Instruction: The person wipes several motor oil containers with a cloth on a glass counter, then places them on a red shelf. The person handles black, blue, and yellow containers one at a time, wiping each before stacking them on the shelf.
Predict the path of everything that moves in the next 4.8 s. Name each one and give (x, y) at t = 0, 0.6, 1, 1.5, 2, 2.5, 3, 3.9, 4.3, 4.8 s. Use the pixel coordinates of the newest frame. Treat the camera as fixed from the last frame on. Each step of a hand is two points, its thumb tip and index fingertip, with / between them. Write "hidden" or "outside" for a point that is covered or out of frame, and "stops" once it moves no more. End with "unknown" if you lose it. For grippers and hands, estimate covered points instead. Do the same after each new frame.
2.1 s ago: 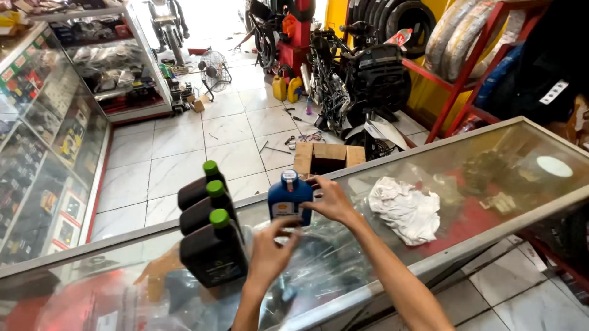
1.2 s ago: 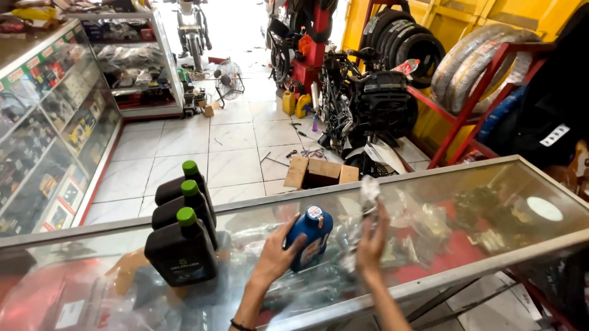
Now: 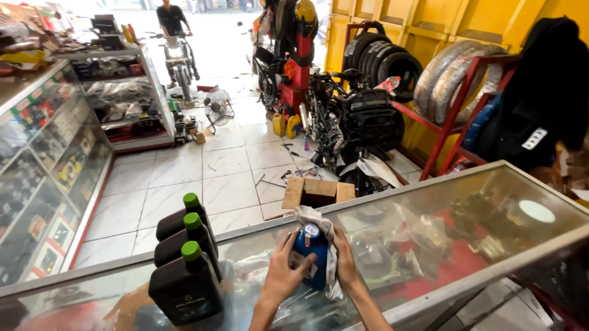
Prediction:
blue motor oil bottle: (311, 256) (289, 252) (305, 268) (304, 272) (319, 269) outside hidden hidden hidden hidden
white cloth: (325, 241) (293, 225) (298, 238) (348, 246) (363, 253) stops
left hand: (315, 257)/(297, 229) (298, 255)/(275, 222) (310, 288)/(289, 235) (302, 291)/(295, 240) (321, 277)/(316, 245) outside unknown
right hand: (337, 238)/(323, 227) (303, 222)/(291, 218) (311, 227)/(297, 229) (344, 249)/(344, 237) (348, 295)/(350, 267) outside unknown

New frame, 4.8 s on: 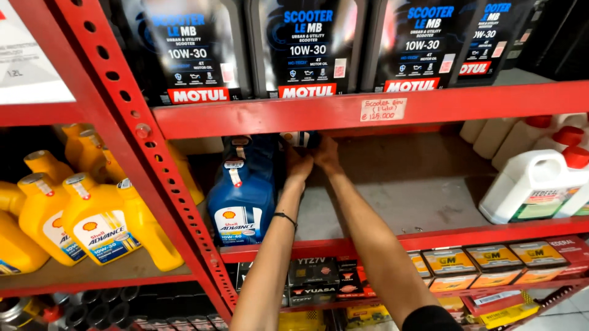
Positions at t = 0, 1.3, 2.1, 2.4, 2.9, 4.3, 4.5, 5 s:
left hand: (305, 152)/(280, 135) outside/(318, 317) unknown
right hand: (304, 146)/(314, 130) (312, 311)/(296, 304) unknown

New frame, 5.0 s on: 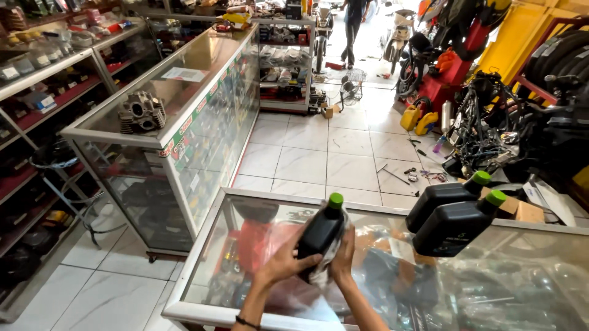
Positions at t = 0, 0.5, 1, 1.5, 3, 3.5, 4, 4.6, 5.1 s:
white cloth: (331, 253) (328, 240) (330, 226) (344, 232) (326, 221) (338, 225) (360, 237) (343, 227) (338, 236)
black oil bottle with green cap: (319, 239) (313, 239) (313, 225) (320, 237) (298, 216) (316, 209) (321, 216) (331, 223) (316, 251)
left hand: (322, 258)/(311, 217) (309, 254)/(304, 231) (301, 216)/(313, 217) (319, 245)/(306, 223) (282, 228)/(291, 217) (317, 217)/(305, 203) (301, 212)/(293, 208) (321, 224)/(300, 203) (318, 271)/(314, 245)
right hand: (347, 235)/(353, 222) (322, 219)/(335, 197) (307, 240)/(327, 209) (340, 219)/(342, 210) (304, 242)/(312, 220) (320, 246)/(328, 223) (351, 236)/(364, 221) (350, 248)/(356, 231) (332, 230)/(341, 204)

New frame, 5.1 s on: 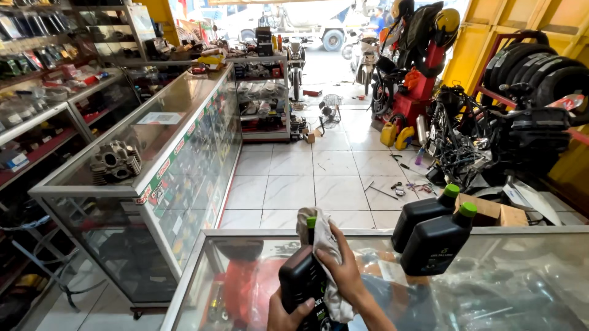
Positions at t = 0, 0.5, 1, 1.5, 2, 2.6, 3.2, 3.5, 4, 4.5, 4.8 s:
white cloth: (327, 262) (335, 299) (369, 284) (244, 241) stops
black oil bottle with green cap: (306, 280) (285, 277) (308, 275) (414, 291) outside hidden hidden hidden hidden hidden hidden
left hand: (309, 301)/(304, 274) (275, 275)/(270, 268) (292, 275)/(295, 266) (378, 297)/(379, 278) outside unknown
right hand: (320, 257)/(329, 228) (324, 292)/(333, 271) (352, 270)/(354, 254) (425, 329)/(440, 288) outside unknown

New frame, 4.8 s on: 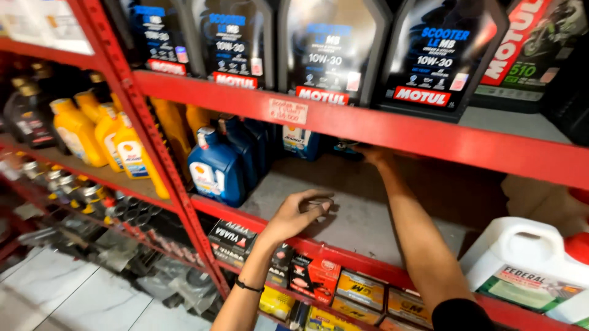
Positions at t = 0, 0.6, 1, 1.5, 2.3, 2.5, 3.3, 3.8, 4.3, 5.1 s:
left hand: (326, 206)/(331, 196) (242, 237)/(251, 227) outside/(63, 321) outside unknown
right hand: (355, 143)/(371, 128) (261, 227)/(273, 201) outside outside outside outside unknown

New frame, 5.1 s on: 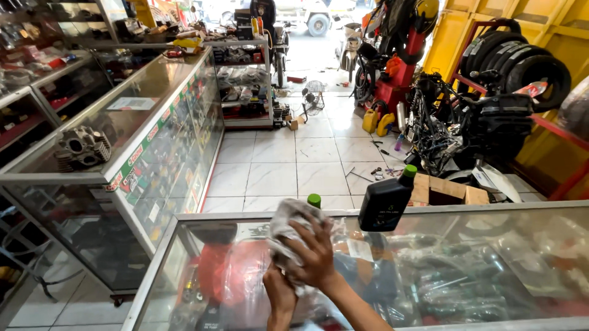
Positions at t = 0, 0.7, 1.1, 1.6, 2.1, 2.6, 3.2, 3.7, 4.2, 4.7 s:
white cloth: (294, 239) (321, 241) (313, 255) (338, 247) (318, 295) (303, 267) (335, 273) (345, 260) (354, 248) (359, 245)
black oil bottle with green cap: (299, 241) (303, 238) (305, 228) (306, 256) (298, 272) (286, 268) (297, 279) (313, 267) (314, 256) (344, 295)
left hand: (292, 260)/(286, 247) (307, 265)/(291, 241) (317, 238)/(296, 223) (292, 248)/(283, 224) (316, 271)/(274, 232) (303, 276)/(276, 263) (287, 274)/(277, 260) (283, 261)/(288, 244) (320, 256)/(301, 243) (330, 293)/(340, 264)
right hand: (287, 257)/(289, 237) (321, 242)/(324, 223) (324, 239)/(324, 225) (347, 224)/(325, 209) (316, 251)/(306, 234) (305, 274)/(305, 258) (333, 261)/(329, 239) (331, 271)/(334, 256) (353, 273)/(359, 253) (348, 234)/(361, 213)

